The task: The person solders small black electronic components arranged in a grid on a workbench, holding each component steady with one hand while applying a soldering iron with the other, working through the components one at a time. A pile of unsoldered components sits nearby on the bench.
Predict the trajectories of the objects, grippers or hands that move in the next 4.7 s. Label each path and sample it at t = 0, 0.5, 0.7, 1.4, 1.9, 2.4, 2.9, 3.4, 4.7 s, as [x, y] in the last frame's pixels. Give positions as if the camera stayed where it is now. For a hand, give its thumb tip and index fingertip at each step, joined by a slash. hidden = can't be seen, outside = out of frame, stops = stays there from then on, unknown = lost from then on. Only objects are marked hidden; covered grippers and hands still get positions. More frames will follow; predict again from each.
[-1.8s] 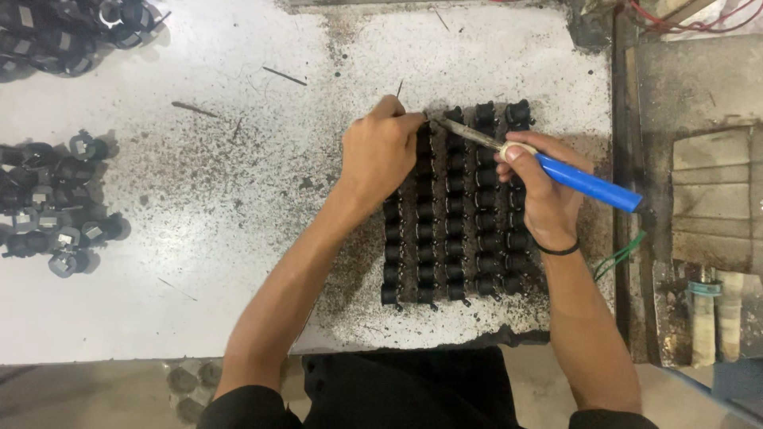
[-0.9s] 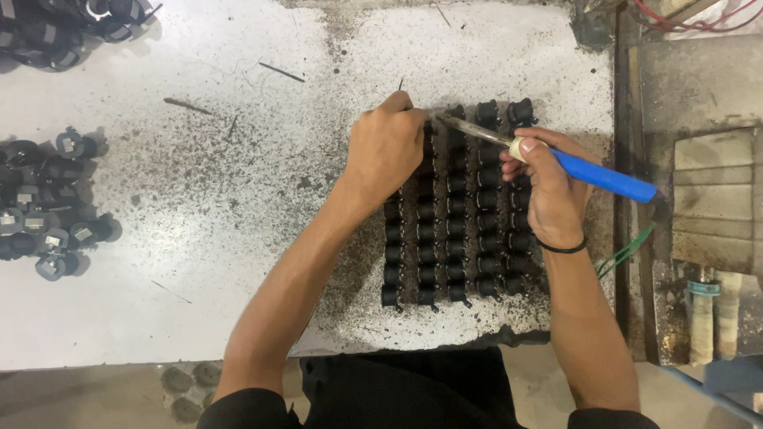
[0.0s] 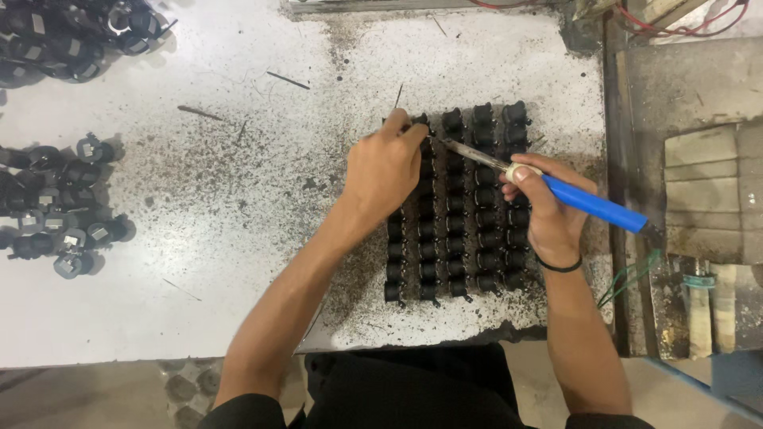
blue-handled soldering iron: [544, 182] [539, 179] [542, 179] [538, 180] [571, 197] [540, 208] [538, 202] [541, 204] [542, 228]
left hand: [410, 145]/[417, 133] [419, 149]/[422, 145] [416, 153]/[423, 146] [416, 148]/[418, 147] [409, 149]/[410, 137] [416, 172]/[422, 165] [417, 175]/[419, 172] [414, 170]/[416, 170] [414, 198]/[418, 194]
right hand: [523, 171]/[518, 155] [519, 170]/[511, 157] [519, 168]/[510, 158] [519, 169]/[513, 155] [547, 183]/[538, 169] [519, 196]/[511, 183] [521, 189]/[510, 181] [524, 191]/[514, 181] [523, 214]/[514, 205]

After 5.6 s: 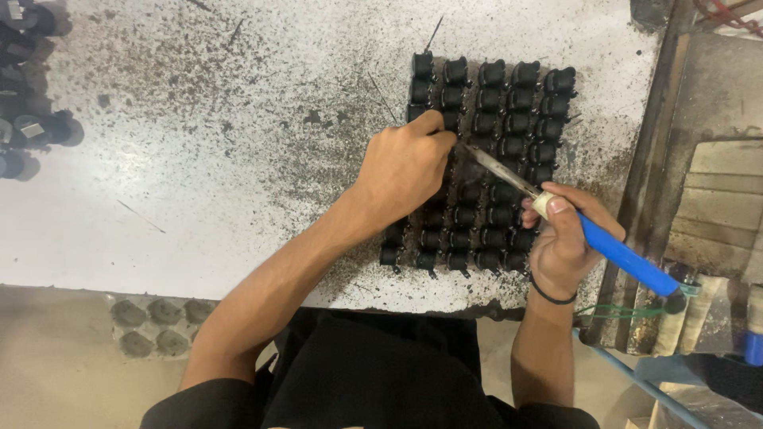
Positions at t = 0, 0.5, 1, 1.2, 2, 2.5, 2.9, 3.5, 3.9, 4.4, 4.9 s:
blue-handled soldering iron: [572, 219] [572, 250] [568, 241] [566, 237] [561, 252] [557, 281] [555, 279] [554, 267] [557, 272] [547, 279] [589, 295]
left hand: [438, 152]/[440, 151] [430, 166]/[438, 154] [436, 187]/[445, 172] [433, 186]/[442, 179] [432, 177]/[437, 171] [428, 198]/[435, 187] [425, 209]/[431, 203] [426, 209]/[432, 203] [425, 204]/[433, 199] [426, 201]/[432, 196] [422, 210]/[422, 199]
right hand: [555, 202]/[546, 189] [571, 230]/[563, 213] [555, 224]/[543, 211] [556, 220]/[542, 209] [550, 234]/[541, 219] [550, 265]/[544, 249] [543, 263]/[536, 249] [547, 251]/[533, 237] [543, 257]/[534, 244] [538, 259]/[532, 246] [581, 285]/[575, 265]

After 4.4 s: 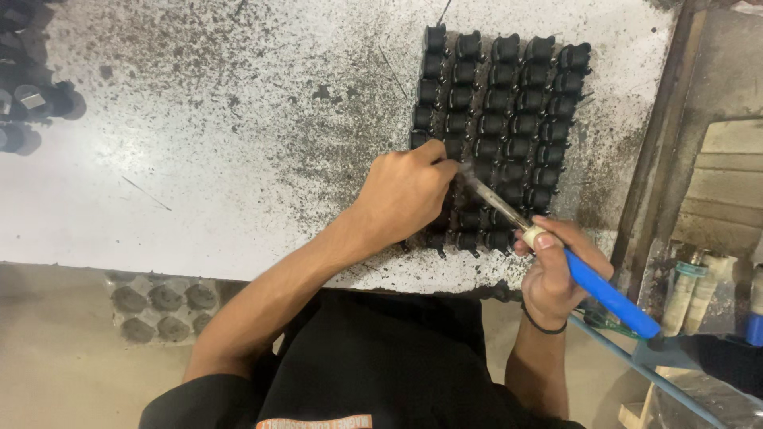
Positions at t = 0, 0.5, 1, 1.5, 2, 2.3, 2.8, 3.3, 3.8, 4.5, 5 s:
blue-handled soldering iron: [560, 255] [604, 270] [558, 282] [564, 272] [560, 281] [547, 290] [551, 311] [555, 298] [548, 309] [533, 327] [538, 338]
left hand: [439, 177]/[444, 172] [436, 185]/[436, 174] [437, 213]/[445, 199] [439, 208]/[448, 197] [437, 201]/[444, 196] [439, 205]/[444, 195] [434, 235]/[449, 217] [432, 243]/[444, 218] [432, 236]/[444, 218] [434, 232]/[441, 219] [421, 260]/[441, 242]
right hand: [552, 236]/[545, 223] [596, 259]/[590, 241] [543, 268]/[536, 249] [553, 258]/[540, 245] [550, 266]/[542, 247] [528, 272]/[531, 255] [538, 296]/[534, 274] [548, 283]/[536, 266] [542, 291]/[533, 272] [516, 303]/[521, 283] [527, 327]/[525, 304]

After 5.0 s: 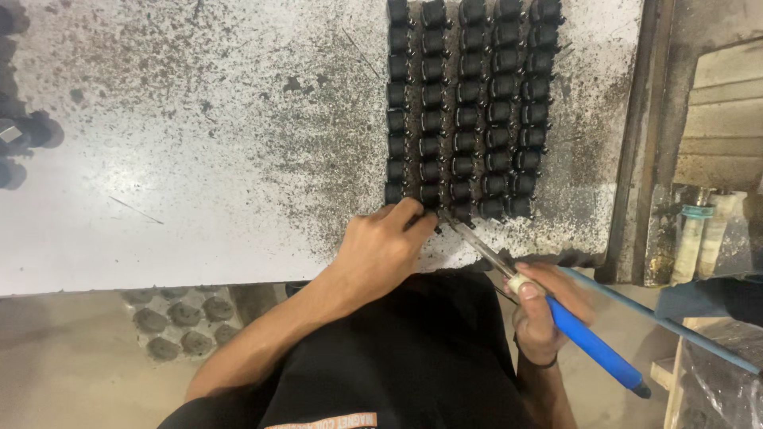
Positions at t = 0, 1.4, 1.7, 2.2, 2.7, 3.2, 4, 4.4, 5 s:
blue-handled soldering iron: [541, 300] [552, 312] [575, 322] [588, 310] [583, 291] [583, 298] [580, 306] [610, 283] [595, 271]
left hand: [413, 238]/[430, 217] [426, 231]/[440, 216] [436, 228]/[449, 214] [475, 223]/[497, 204] [477, 226]/[490, 210] [472, 227]/[489, 210] [455, 230]/[480, 209] [492, 228]/[527, 216] [463, 204]/[479, 186]
right hand: [529, 290]/[525, 268] [529, 288]/[525, 269] [548, 296]/[544, 274] [569, 289]/[564, 272] [570, 276]/[556, 258] [563, 281]/[553, 262] [561, 288]/[556, 266] [593, 268]/[582, 248] [570, 256]/[564, 233]

